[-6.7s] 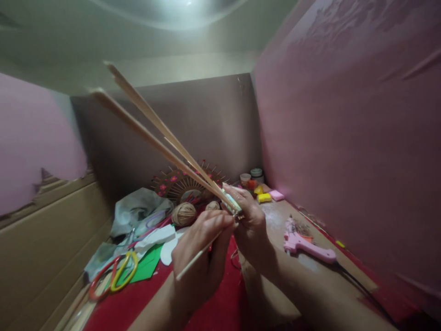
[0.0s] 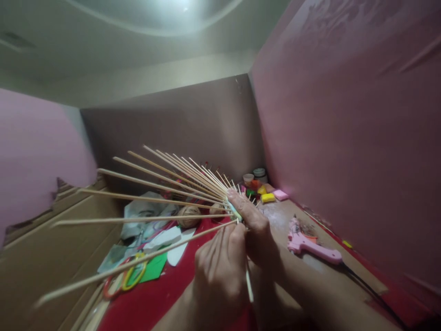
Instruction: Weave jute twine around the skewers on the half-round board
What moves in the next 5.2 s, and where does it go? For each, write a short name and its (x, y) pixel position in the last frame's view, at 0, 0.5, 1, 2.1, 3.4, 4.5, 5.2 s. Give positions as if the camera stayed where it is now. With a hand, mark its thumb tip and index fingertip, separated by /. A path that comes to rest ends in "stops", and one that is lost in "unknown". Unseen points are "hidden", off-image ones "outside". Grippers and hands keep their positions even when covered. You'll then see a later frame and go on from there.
half-round board with radiating skewers: hidden (230, 191) (216, 202) (236, 194) (193, 225) (209, 217) (208, 232)
short wooden stick: (247, 274) (242, 247) (237, 226) hidden hidden (179, 278) (161, 239)
left hand: (244, 242)/(251, 229) (222, 257)/(232, 239) (228, 229)/(235, 211) (203, 279)/(209, 283) (184, 269)/(191, 273) (186, 285)/(191, 285) (173, 234)/(176, 234)

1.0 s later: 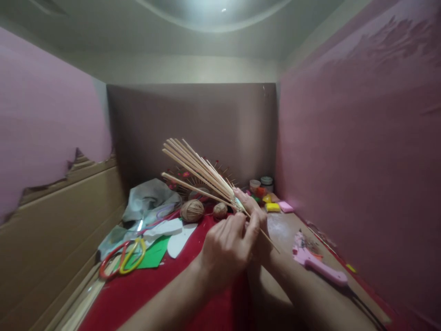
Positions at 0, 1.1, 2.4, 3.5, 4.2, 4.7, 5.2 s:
half-round board with radiating skewers: (237, 202) (252, 198) (208, 220) (222, 215) (221, 230) stops
short wooden stick: (260, 230) hidden hidden (191, 271) (177, 228) (176, 235) (176, 239)
left hand: (250, 231)/(259, 215) (218, 276)/(223, 281) (195, 263)/(200, 268) (199, 279)/(204, 280) (190, 226)/(192, 226) (191, 232)/(193, 234) (191, 234)/(192, 238)
right hand: (243, 214)/(238, 192) (269, 190)/(266, 184) (206, 222)/(204, 223) (219, 219)/(218, 212) (217, 237)/(214, 229) (217, 240)/(211, 230) (216, 241)/(209, 233)

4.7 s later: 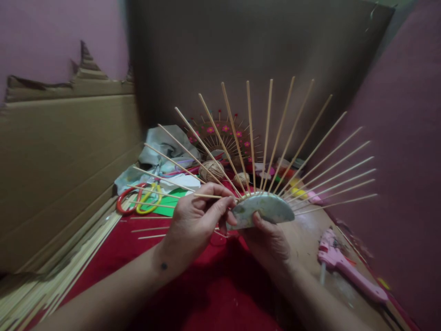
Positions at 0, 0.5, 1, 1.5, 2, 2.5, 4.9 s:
short wooden stick: (213, 196) (212, 200) (213, 202) (210, 200) (213, 203) (211, 202) (214, 205)
left hand: (233, 199)/(234, 201) (232, 201)/(232, 206) (232, 202)/(232, 205) (232, 199)/(233, 204) (234, 202)/(235, 206) (232, 202)/(232, 208) (238, 205)/(241, 215)
right hand: (255, 214)/(249, 201) (254, 216)/(246, 204) (253, 216)/(247, 204) (252, 215)/(247, 205) (252, 216)/(242, 208) (251, 218)/(242, 210) unknown

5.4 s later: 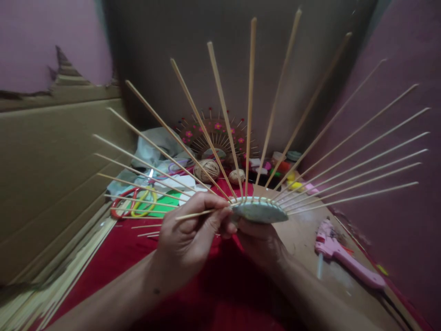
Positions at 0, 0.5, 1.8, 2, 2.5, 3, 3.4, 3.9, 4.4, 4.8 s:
half-round board with radiating skewers: hidden (257, 211) (258, 213) (257, 213) (253, 204) stops
short wooden stick: (198, 214) (197, 213) (203, 213) (204, 211) (199, 206) (190, 188) (204, 199) (206, 203) (199, 205) (220, 200)
left hand: (226, 213)/(231, 211) (226, 212)/(231, 211) (230, 211)/(235, 216) (230, 210)/(234, 215) (222, 204)/(228, 207) (205, 187)/(206, 190) (216, 200)/(218, 199) (220, 202)/(224, 204) (217, 203)/(223, 204) (210, 210)/(219, 204)

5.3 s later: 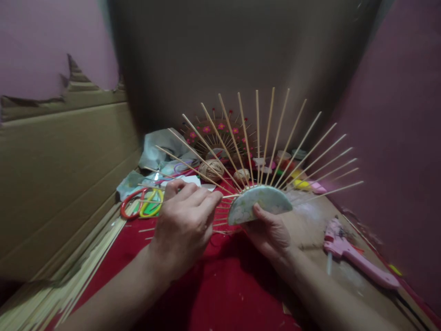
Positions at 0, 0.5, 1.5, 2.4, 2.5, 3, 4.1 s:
half-round board with radiating skewers: (259, 201) (257, 203) (257, 205) (268, 193) (269, 192) (265, 196) (266, 196)
short wooden stick: (227, 197) (229, 197) (230, 199) (237, 205) (234, 202) (236, 199) (236, 199)
left hand: (212, 203)/(223, 199) (216, 203)/(225, 196) (222, 209)/(226, 203) (222, 215)/(232, 206) (221, 216)/(232, 204) (223, 218)/(234, 200) (222, 217)/(234, 201)
right hand: (253, 205)/(251, 196) (251, 207)/(248, 196) (250, 209)/(245, 200) (262, 197)/(261, 192) (263, 196)/(262, 191) (261, 200)/(260, 194) (261, 198)/(259, 193)

